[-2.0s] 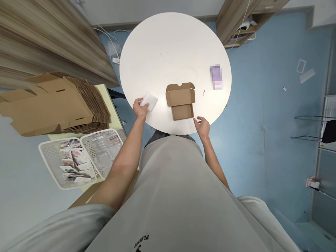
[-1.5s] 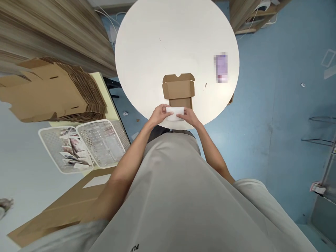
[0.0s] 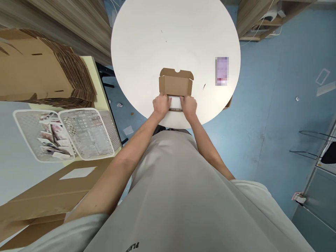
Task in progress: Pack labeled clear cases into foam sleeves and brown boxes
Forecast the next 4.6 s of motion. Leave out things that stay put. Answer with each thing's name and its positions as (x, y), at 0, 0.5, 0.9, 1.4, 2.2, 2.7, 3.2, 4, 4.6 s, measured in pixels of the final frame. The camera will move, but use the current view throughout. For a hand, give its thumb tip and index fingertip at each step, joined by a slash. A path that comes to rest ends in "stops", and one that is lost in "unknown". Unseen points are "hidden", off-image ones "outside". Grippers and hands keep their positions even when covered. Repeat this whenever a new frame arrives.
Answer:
small brown cardboard mailer box: (176, 91) (175, 93) (175, 101) (175, 111) (174, 115) (174, 114) (175, 112) (175, 111) (178, 116)
left hand: (172, 97)/(169, 96) (165, 87)/(161, 79) (166, 98)/(161, 85) (167, 118)/(166, 108) (167, 124)/(168, 119) (168, 121)/(169, 114) (169, 122)/(170, 113) (167, 119)/(166, 112) (167, 119)/(167, 115)
right hand: (180, 95)/(182, 98) (186, 83)/(191, 81) (184, 97)/(189, 88) (183, 118)/(185, 107) (183, 123)/(182, 118) (182, 120)/(183, 114) (180, 120)/(185, 111) (183, 117)/(186, 111) (189, 120)/(188, 115)

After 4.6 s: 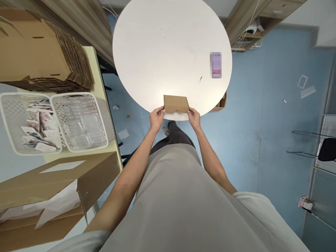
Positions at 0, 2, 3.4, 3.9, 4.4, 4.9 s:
small brown cardboard mailer box: (176, 104) (195, 119) (235, 95) (223, 90) stops
left hand: (165, 109)/(165, 106) (182, 120)/(182, 118) (227, 93)/(228, 92) (219, 90)/(218, 88) (219, 99)/(221, 97) (236, 104)/(244, 100)
right hand: (188, 109)/(186, 107) (204, 125)/(204, 124) (232, 105)/(231, 105) unknown

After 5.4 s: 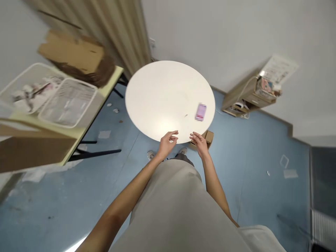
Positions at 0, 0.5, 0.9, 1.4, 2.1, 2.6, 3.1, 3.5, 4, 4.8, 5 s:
clear hinged plastic case: hidden hidden hidden (49, 102) (52, 100) (36, 110) (84, 139) (89, 148) (89, 146) (91, 145) (86, 147)
left hand: (175, 139)/(179, 132) (107, 145)/(104, 136) (81, 135)/(76, 129) (57, 116)/(55, 111) (66, 113)/(64, 110) (70, 118)/(67, 116) (100, 136)/(103, 129) (105, 138)/(117, 130) (113, 143)/(110, 125) (117, 141)/(115, 126) (110, 142)/(112, 127)
right hand: (193, 135)/(193, 133) (122, 132)/(128, 129) (84, 124)/(93, 122) (79, 111)/(83, 103) (84, 111)/(82, 101) (74, 117)/(80, 108) (107, 144)/(112, 132) (113, 151)/(117, 139) (113, 150)/(122, 138) (109, 150)/(119, 138) (108, 143)/(117, 137)

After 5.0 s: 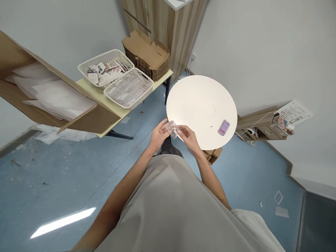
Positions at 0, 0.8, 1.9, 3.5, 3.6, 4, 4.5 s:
clear hinged plastic case: (173, 130) (176, 120) (179, 101) hidden (180, 103) stops
printed nail-design label card: hidden hidden hidden hidden hidden (111, 75) (140, 71)
left hand: (173, 130)/(168, 118) (171, 133)/(172, 118) (163, 89)/(162, 87) (104, 72)/(104, 75) (104, 73)/(103, 77) (104, 74)/(104, 79) (130, 80)/(133, 84)
right hand: (177, 131)/(176, 128) (182, 118)/(179, 121) (180, 102)/(181, 103) (110, 72)/(113, 73) (111, 73)/(113, 75) (111, 74)/(109, 74) (144, 75)/(144, 76)

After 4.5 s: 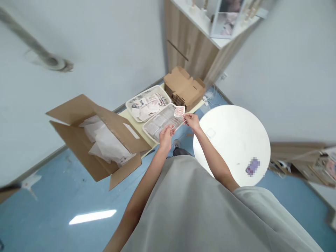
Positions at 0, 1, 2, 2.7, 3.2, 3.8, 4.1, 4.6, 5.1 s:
printed nail-design label card: (180, 111) (236, 169) (241, 166) (232, 154) (226, 153) (220, 143) (220, 141) (220, 146) (221, 146)
left hand: (171, 124)/(172, 125) (236, 170)/(231, 165) (242, 164)/(237, 162) (232, 156)/(230, 154) (222, 150)/(220, 148) (217, 142)/(216, 142) (220, 146)/(220, 142) (218, 145)/(217, 145) (219, 147)/(221, 146)
right hand: (183, 115)/(183, 117) (241, 168)/(241, 168) (248, 164)/(243, 166) (235, 155)/(234, 153) (233, 154)/(228, 153) (222, 146)/(222, 144) (225, 146)/(220, 145) (225, 147)/(221, 147) (221, 146)/(220, 147)

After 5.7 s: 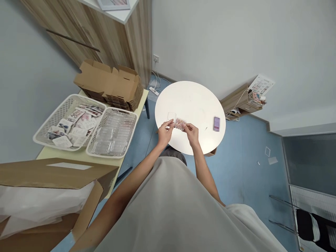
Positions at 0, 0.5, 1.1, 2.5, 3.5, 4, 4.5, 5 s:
clear hinged plastic case: (172, 117) (172, 117) (172, 117) (172, 117) (172, 117) (172, 120) (174, 123) (173, 126)
printed nail-design label card: (180, 125) (179, 127) (182, 125) (175, 127) (169, 126) (170, 128) stops
left hand: (175, 122)/(174, 120) (174, 126)/(176, 126) (176, 125)/(176, 123) (172, 127)/(171, 127) (165, 122)/(165, 118) (167, 123)/(167, 119) (168, 121)/(168, 123) (167, 129)/(167, 125)
right hand: (183, 123)/(182, 126) (183, 128)/(182, 127) (187, 126)/(187, 123) (179, 127)/(180, 128) (174, 124)/(174, 123) (175, 124)/(174, 121) unknown

